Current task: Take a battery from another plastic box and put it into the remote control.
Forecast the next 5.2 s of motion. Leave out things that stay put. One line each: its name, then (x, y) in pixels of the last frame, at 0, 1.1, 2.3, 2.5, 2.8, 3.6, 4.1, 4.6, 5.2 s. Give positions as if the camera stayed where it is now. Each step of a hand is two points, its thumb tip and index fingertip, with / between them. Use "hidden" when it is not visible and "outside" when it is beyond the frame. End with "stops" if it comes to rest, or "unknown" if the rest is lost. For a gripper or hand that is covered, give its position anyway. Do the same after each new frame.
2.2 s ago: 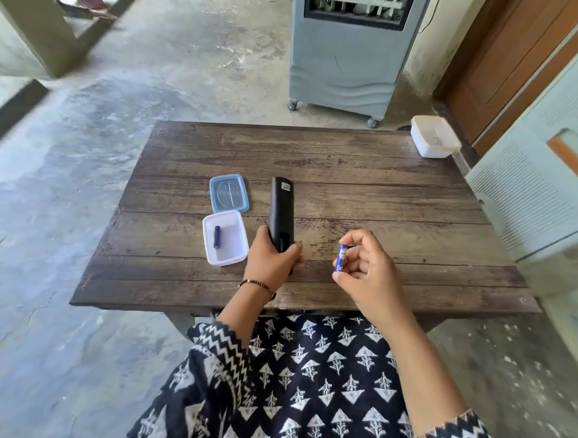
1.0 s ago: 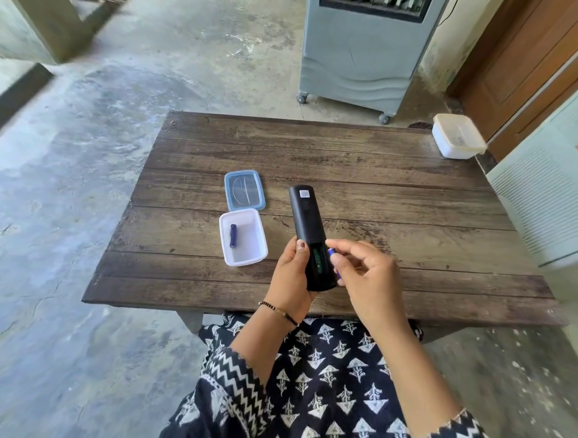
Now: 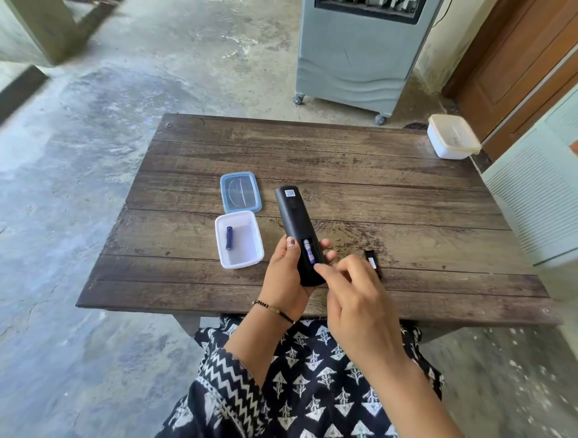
black remote control: (300, 235) (283, 228) (174, 250) (177, 252) (186, 246) (286, 251) (295, 244) (297, 252) (295, 260)
blue battery: (310, 253) (288, 239) (181, 258) (184, 261) (193, 256) (287, 258) (300, 256) hidden hidden
blue battery: (229, 238) (229, 238) (225, 239) (226, 242) (255, 221) (326, 268) (314, 271) (305, 274) (304, 280)
left hand: (295, 235)/(315, 232) (277, 229)/(296, 226) (166, 252)/(182, 246) (170, 254)/(187, 248) (179, 250)/(197, 248) (276, 251)/(295, 255) (289, 249)/(310, 246) (292, 255)/(311, 254) (291, 260)/(310, 261)
right hand: (334, 277)/(320, 263) (322, 261)/(310, 240) (231, 239)/(225, 225) (229, 244)/(226, 228) (251, 237)/(256, 216) (321, 270)/(320, 259) (314, 285)/(313, 272) (307, 294)/(307, 284) (312, 298)/(308, 292)

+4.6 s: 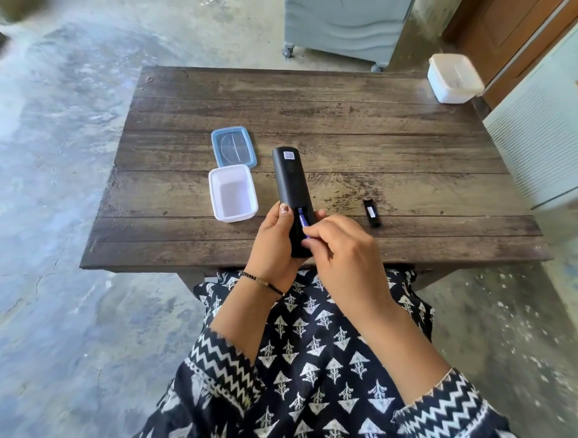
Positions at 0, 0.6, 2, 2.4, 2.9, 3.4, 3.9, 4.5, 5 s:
black remote control: (295, 200) (294, 209) (301, 209) (298, 216) (294, 213) (297, 199) stops
blue battery: (304, 222) (305, 227) (310, 228) (305, 234) (302, 232) (308, 221) (305, 213) stops
black battery cover: (372, 213) (372, 213) (372, 213) (371, 210) (344, 217) (323, 228) (319, 229) (312, 227) (311, 226)
left hand: (291, 204)/(310, 202) (290, 209)/(309, 208) (295, 210)/(312, 209) (288, 217)/(306, 212) (286, 213)/(303, 211) (291, 205)/(310, 202) stops
right hand: (308, 241)/(307, 231) (313, 243)/(308, 238) (333, 230)/(316, 220) (359, 216)/(372, 202) (349, 221)/(351, 212) (320, 229)/(313, 209) (320, 250)/(317, 218) (313, 251)/(314, 231) (310, 250)/(312, 232)

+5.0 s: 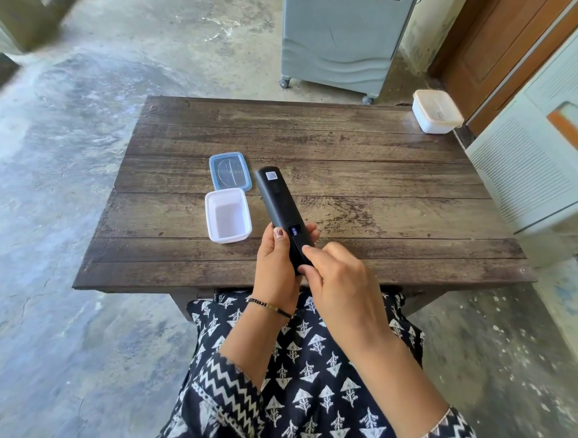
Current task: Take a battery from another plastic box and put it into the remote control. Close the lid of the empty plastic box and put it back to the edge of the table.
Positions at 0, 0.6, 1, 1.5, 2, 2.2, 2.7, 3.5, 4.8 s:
black remote control: (286, 219) (290, 224) (292, 222) (291, 225) (294, 222) (290, 226) (296, 215) (322, 225) (321, 224)
small white plastic box: (228, 215) (228, 215) (228, 215) (228, 215) (228, 215) (228, 215) (228, 215) (228, 215) (214, 220)
blue-rimmed plastic lid: (230, 172) (230, 172) (230, 172) (230, 172) (230, 172) (230, 172) (230, 172) (230, 172) (251, 190)
left hand: (281, 226)/(301, 219) (288, 231)/(309, 227) (287, 229)/(308, 226) (289, 233)/(307, 227) (290, 229)/(309, 226) (286, 232)/(305, 228) (304, 247)/(299, 215) (319, 248)/(318, 225) (193, 226)/(186, 217)
right hand: (301, 271)/(303, 253) (302, 266)/(303, 251) (305, 272)/(304, 256) (302, 271)/(301, 253) (311, 268)/(309, 264) (313, 274)/(305, 267) (306, 265)/(312, 251) (333, 256)/(333, 243) (273, 200)/(270, 202)

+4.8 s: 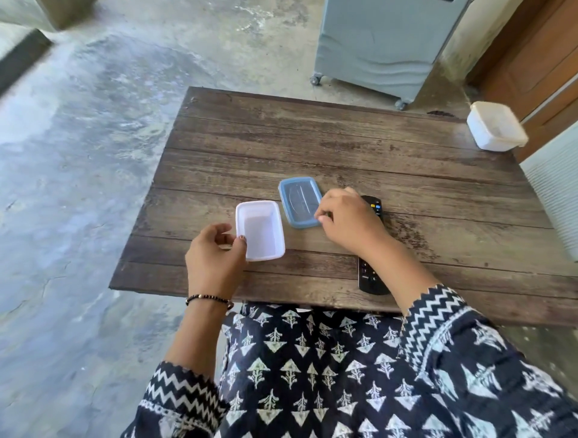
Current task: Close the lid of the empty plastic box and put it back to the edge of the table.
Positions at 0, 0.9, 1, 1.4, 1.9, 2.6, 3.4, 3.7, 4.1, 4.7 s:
small white plastic box: (260, 230) (271, 238) (272, 236) (272, 236) (272, 236) (293, 263) (277, 258) (194, 256) (157, 262) (149, 263)
blue-rimmed plastic lid: (302, 201) (277, 232) (276, 232) (273, 233) (272, 233) (294, 262) (277, 256) (193, 254) (156, 260) (148, 261)
left hand: (239, 235)/(230, 223) (259, 249)/(247, 225) (261, 248)/(245, 221) (256, 236)/(249, 223) (258, 240)/(251, 218) (270, 214)/(267, 257) (243, 220)/(248, 235) (168, 216)/(170, 216) (126, 237)/(127, 236) (115, 237)/(120, 237)
right hand: (321, 212)/(316, 214) (267, 258)/(288, 213) (266, 260)/(285, 216) (265, 264)/(281, 218) (261, 266)/(278, 224) (322, 228)/(304, 244) (295, 240)/(297, 264) (216, 246)/(226, 265) (177, 250)/(189, 260) (165, 252)/(184, 263)

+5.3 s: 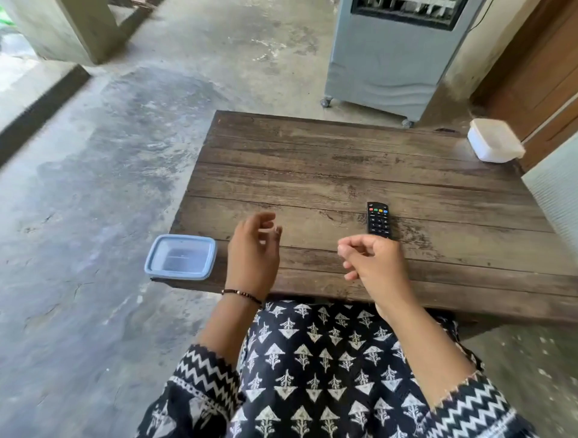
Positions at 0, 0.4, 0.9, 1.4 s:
black remote control: (379, 224) (387, 244) (383, 212) (368, 187)
left hand: (275, 225)/(274, 214) (375, 268)/(366, 256) (371, 239)/(372, 231) (360, 210)/(359, 205)
right hand: (340, 249)/(338, 248) (388, 275)/(391, 258) (382, 241)/(382, 226) (368, 213)/(372, 198)

